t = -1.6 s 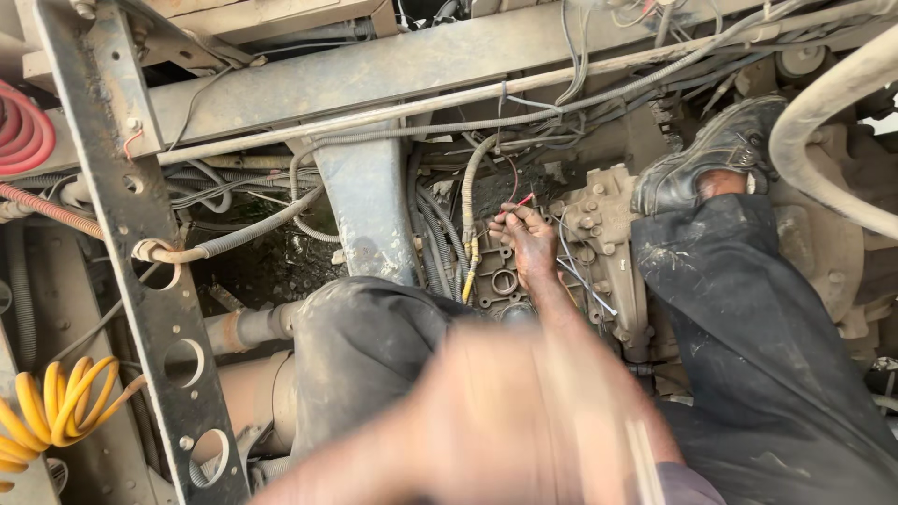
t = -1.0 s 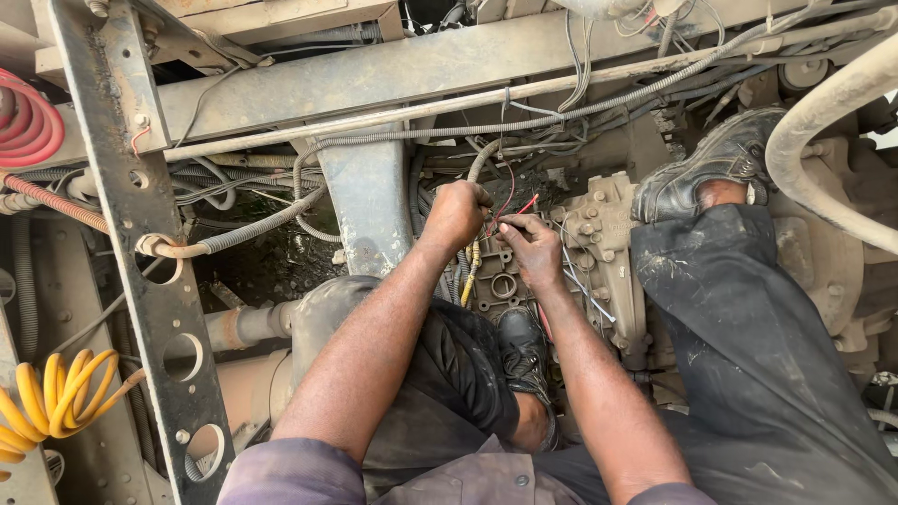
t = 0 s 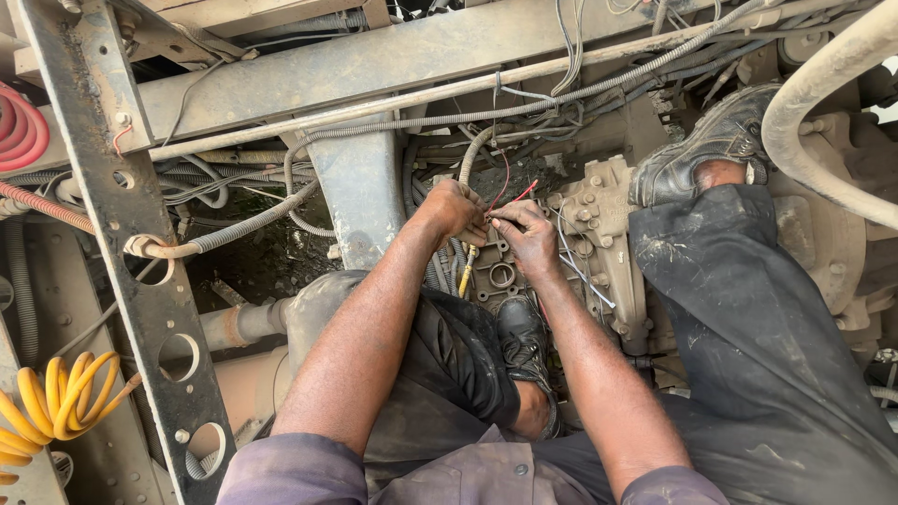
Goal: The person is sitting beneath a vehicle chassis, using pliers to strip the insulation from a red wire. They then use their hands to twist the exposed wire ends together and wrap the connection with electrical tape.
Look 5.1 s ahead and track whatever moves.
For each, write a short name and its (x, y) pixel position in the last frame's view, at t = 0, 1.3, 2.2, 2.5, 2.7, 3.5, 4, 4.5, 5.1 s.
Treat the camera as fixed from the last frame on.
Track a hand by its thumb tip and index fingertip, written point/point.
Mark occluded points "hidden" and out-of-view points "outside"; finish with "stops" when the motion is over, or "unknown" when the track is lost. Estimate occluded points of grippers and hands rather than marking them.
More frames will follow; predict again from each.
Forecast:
pink-handled pliers: hidden (559, 274) (523, 278) (523, 275) (526, 275) (525, 272) stops
red wire: (522, 194) (531, 212) (530, 203) (531, 202) (529, 201) (526, 203) (527, 200) stops
left hand: (483, 217)/(486, 211) (508, 226)/(500, 216) (507, 216)/(511, 215) (510, 215)/(508, 211) (510, 215)/(502, 204) (506, 214)/(498, 201) (509, 214)/(503, 200) (504, 208)/(501, 199) (504, 209)/(498, 194)
right hand: (495, 224)/(494, 214) (553, 304)/(576, 287) (520, 327)/(507, 298) (526, 321)/(511, 295) (530, 319)/(516, 301) (524, 313)/(515, 304) (528, 311)/(514, 285) (528, 317)/(516, 294) (530, 312)/(520, 299)

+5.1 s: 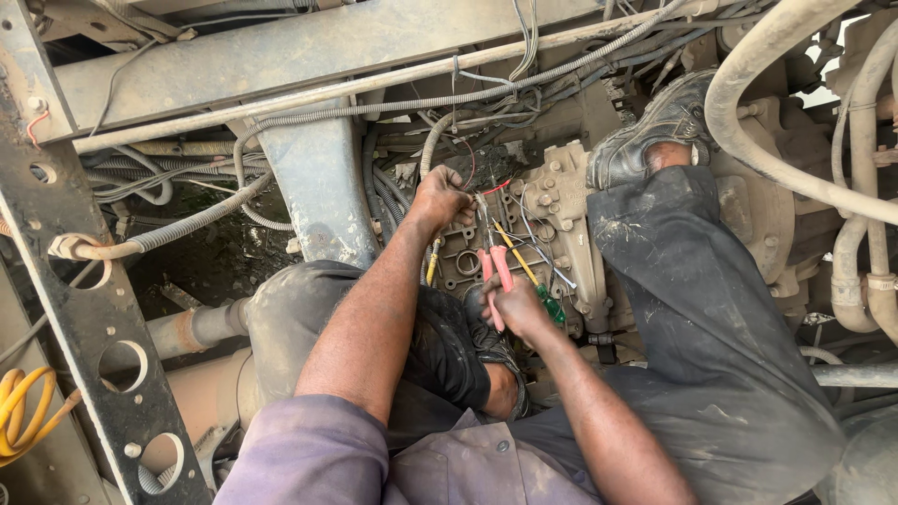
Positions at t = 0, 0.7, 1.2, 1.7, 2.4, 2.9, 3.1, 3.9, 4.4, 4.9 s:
right hand: (495, 299)/(485, 287) (493, 312)/(477, 280) (490, 314)/(478, 285) (495, 305)/(487, 295) (498, 310)/(485, 276) (491, 302)/(478, 282) (495, 301)/(478, 266) (483, 291)/(477, 278) (495, 295)/(480, 269) (491, 303)/(473, 267)

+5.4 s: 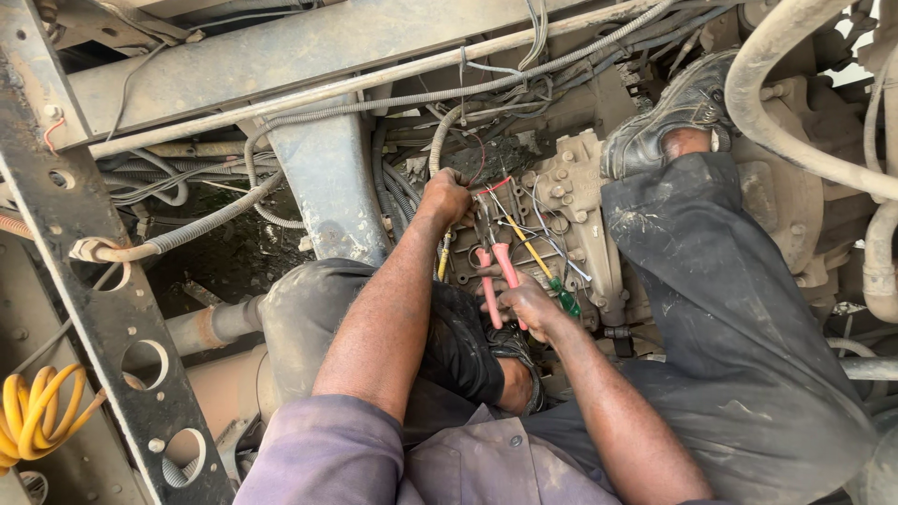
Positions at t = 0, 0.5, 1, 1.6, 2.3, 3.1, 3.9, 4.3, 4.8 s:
pink-handled pliers: (494, 254) (489, 259) (492, 258) (471, 281) (417, 292) (466, 292) (521, 264) (515, 268) (509, 286)
red wire: (495, 187) (492, 191) (494, 188) hidden hidden (474, 196) (474, 191) (471, 190) (503, 214)
left hand: (468, 198)/(467, 181) (465, 198)/(463, 181) (469, 198)/(466, 179) (513, 221)/(519, 225) (513, 241)/(509, 251) (474, 196)/(462, 178) (481, 197)/(476, 193) (477, 198)/(475, 194) (505, 223)/(502, 211)
right hand: (502, 305)/(483, 273) (500, 301)/(491, 274) (493, 294)/(490, 277) (495, 283)/(477, 280) (484, 298)/(472, 292) (482, 312)/(472, 300) (540, 298)/(552, 274) (542, 276)/(555, 270) (588, 238)/(595, 232)

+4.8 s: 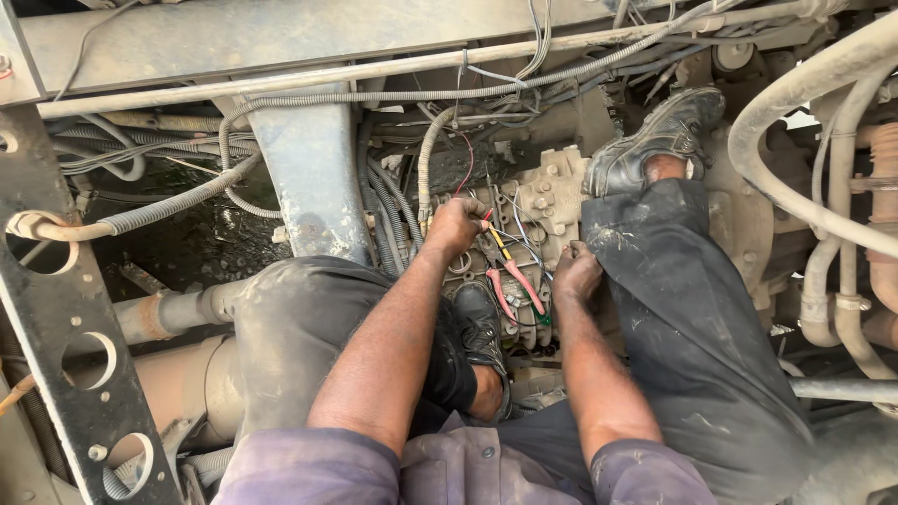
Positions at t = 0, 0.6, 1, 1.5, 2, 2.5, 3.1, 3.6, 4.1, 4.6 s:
red wire: (487, 216) (492, 228) hidden hidden hidden (485, 229) (475, 210) (469, 209) stops
left hand: (488, 226)/(486, 213) (487, 229)/(490, 220) (480, 233)/(487, 228) (478, 238)/(479, 228) (483, 248)/(483, 229) (458, 234)/(466, 218) (472, 227)/(471, 227) (464, 225)/(469, 223) stops
right hand: (566, 247)/(572, 242) (561, 248)/(571, 247) (501, 242)/(500, 229) (498, 247)/(497, 235) (487, 252)/(485, 245) (491, 239)/(488, 238) (478, 221)/(473, 219) (478, 218)/(472, 219) (473, 212)/(468, 211) (475, 209)/(469, 209)

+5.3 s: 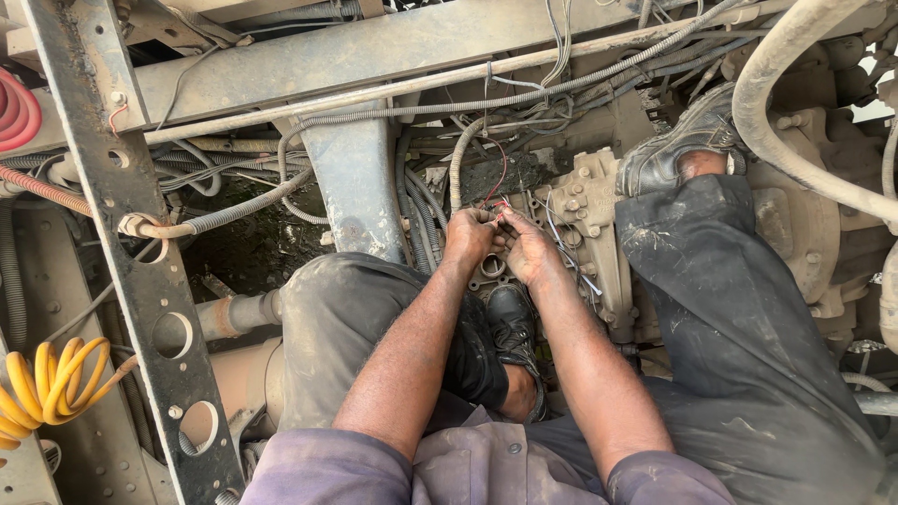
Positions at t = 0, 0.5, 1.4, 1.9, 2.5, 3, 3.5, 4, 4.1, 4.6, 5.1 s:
pink-handled pliers: hidden hidden (543, 268) (557, 259) (580, 234) (528, 245) (530, 245) (510, 234) (508, 232) stops
red wire: (501, 205) (499, 202) (498, 200) (498, 198) (496, 195) (495, 195) (493, 195) (472, 184) stops
left hand: (495, 223)/(498, 220) (493, 218)/(498, 218) (498, 216)/(502, 215) (496, 212)/(498, 210) (495, 210)/(498, 211) (492, 205)/(495, 208) (487, 208)/(492, 212) (468, 199)/(475, 197) (464, 200)/(471, 198) (456, 198)/(457, 192) (462, 193)/(467, 193)
right hand: (508, 208)/(502, 212) (508, 208)/(503, 213) (544, 300)/(566, 276) (569, 287)/(570, 275) (576, 262)/(570, 232) (542, 290)/(523, 255) (547, 283)/(527, 249) (531, 273)/(509, 237) (528, 272)/(506, 239) (526, 264)/(505, 251) (529, 265)/(507, 247)

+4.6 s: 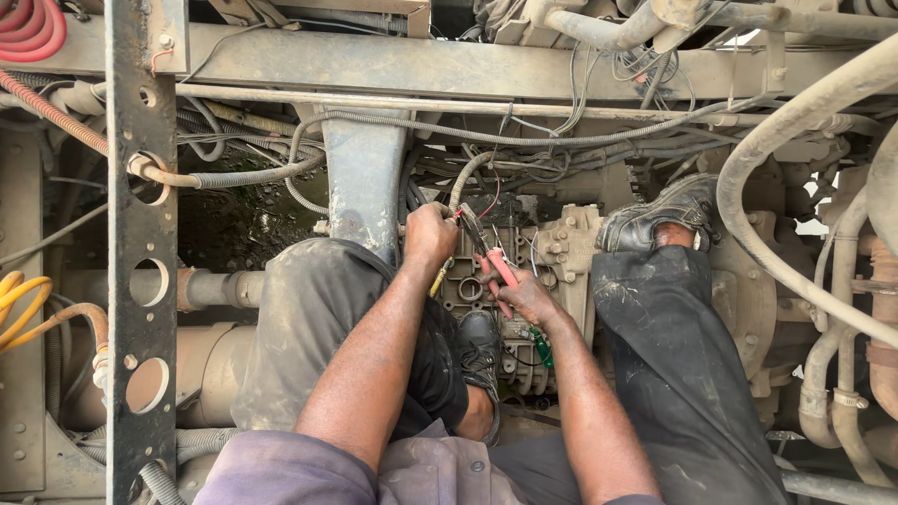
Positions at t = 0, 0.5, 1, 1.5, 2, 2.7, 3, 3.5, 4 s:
red wire: (457, 212) (463, 211) (468, 206) (465, 205) (462, 199) (468, 201) (466, 200) (471, 198) (475, 202)
left hand: (451, 218)/(452, 214) (457, 215)/(461, 216) (463, 215)/(468, 220) (462, 216)/(465, 220) (457, 209)/(455, 204) (457, 211)/(460, 206) (458, 213)/(464, 212) (468, 208)/(468, 213) (473, 211)/(473, 218)
right hand: (501, 296)/(484, 279) (503, 298)/(486, 277) (508, 299)/(486, 262) (502, 282)/(492, 260) (503, 292)/(489, 270) (501, 289)/(491, 282) (505, 299)/(488, 279) (500, 291)/(490, 284) (506, 296)/(491, 264)

